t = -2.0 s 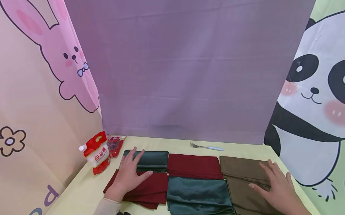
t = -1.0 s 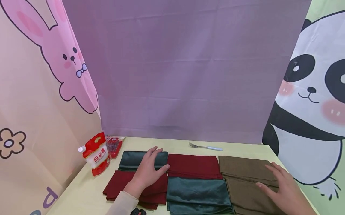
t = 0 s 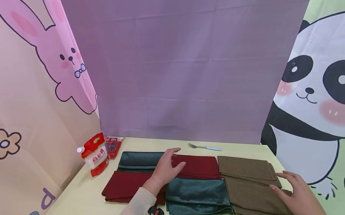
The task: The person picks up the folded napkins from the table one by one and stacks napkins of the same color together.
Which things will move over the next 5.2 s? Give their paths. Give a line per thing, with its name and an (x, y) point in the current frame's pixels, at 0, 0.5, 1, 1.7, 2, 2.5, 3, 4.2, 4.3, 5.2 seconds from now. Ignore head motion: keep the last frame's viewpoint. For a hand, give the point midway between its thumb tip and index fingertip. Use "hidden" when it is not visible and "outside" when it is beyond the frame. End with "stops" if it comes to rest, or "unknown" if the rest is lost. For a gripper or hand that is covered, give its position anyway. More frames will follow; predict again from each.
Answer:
folded brown napkin: (256, 199) (256, 199) (256, 199) (256, 199) (256, 199) (256, 199) (256, 199) (264, 201) (264, 201) (267, 202)
left hand: (189, 154) (201, 160) (211, 165) (221, 170) (224, 171) (227, 174) (229, 177) (233, 181) stops
right hand: (276, 178) (280, 178) (283, 179) (284, 181) (285, 184) (285, 188) (284, 191) (286, 194) (287, 193) (290, 191)

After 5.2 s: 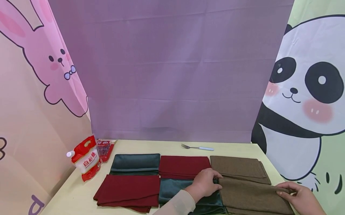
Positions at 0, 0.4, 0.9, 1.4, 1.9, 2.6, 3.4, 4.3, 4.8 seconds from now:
folded brown napkin: (254, 196) (256, 196) (255, 195) (255, 195) (256, 195) (260, 193) (258, 188) (256, 184) (254, 181)
left hand: (227, 181) (230, 179) (229, 176) (228, 177) (232, 181) (236, 183) (235, 177) (232, 173) (231, 170)
right hand: (278, 186) (280, 186) (282, 181) (282, 184) (279, 184) (284, 180) (282, 179) (281, 177) (280, 176)

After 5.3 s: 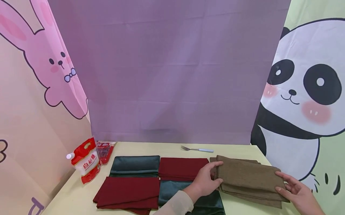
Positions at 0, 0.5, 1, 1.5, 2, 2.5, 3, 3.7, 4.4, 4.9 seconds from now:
folded brown napkin: (251, 180) (247, 177) (244, 173) (242, 171) stops
left hand: (227, 168) (224, 167) (223, 164) (220, 163) (219, 163) (220, 164) (221, 165) (221, 168) (222, 170) (224, 171)
right hand: (276, 177) (272, 174) (271, 170) (268, 168) (266, 167) (265, 166) (264, 165) (265, 167) (268, 167) (268, 169)

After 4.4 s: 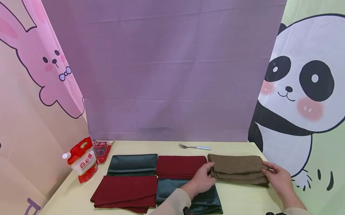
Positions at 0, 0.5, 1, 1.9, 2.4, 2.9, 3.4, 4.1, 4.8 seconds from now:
left hand: (219, 168) (221, 169) (220, 169) (214, 163) (199, 164) (186, 165) (171, 169) (160, 171) (163, 175)
right hand: (265, 164) (265, 166) (264, 166) (261, 162) (245, 162) (240, 163) (230, 165) (223, 170) (219, 177)

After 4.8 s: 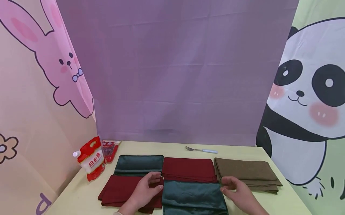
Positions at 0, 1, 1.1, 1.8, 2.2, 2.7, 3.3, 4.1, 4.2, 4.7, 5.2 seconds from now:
folded dark teal napkin: (194, 199) (194, 199) (194, 199) (194, 203) (194, 206) (194, 207) (194, 207) (194, 200) stops
left hand: (169, 176) (173, 182) (174, 182) (175, 187) (175, 189) (175, 191) (175, 192) (175, 181) (175, 180) (175, 178) (179, 187)
right hand: (226, 181) (224, 185) (224, 186) (224, 191) (225, 195) (226, 196) (226, 198) (224, 188) (223, 186) (221, 185) (222, 189)

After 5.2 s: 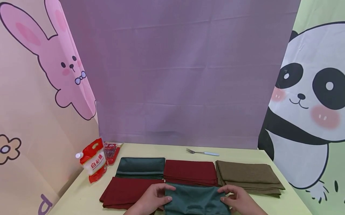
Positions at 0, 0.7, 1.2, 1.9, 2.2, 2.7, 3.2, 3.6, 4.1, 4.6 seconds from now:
folded dark teal napkin: (196, 202) (195, 201) (193, 199) (193, 196) (190, 193) (183, 184) (177, 173) (174, 167) (170, 161) (166, 159)
left hand: (180, 189) (178, 189) (176, 186) (174, 182) (172, 178) (165, 170) (161, 159) (158, 154) (154, 149) (151, 149)
right hand: (224, 192) (223, 194) (223, 191) (222, 187) (219, 185) (213, 178) (208, 171) (205, 165) (200, 160) (195, 158)

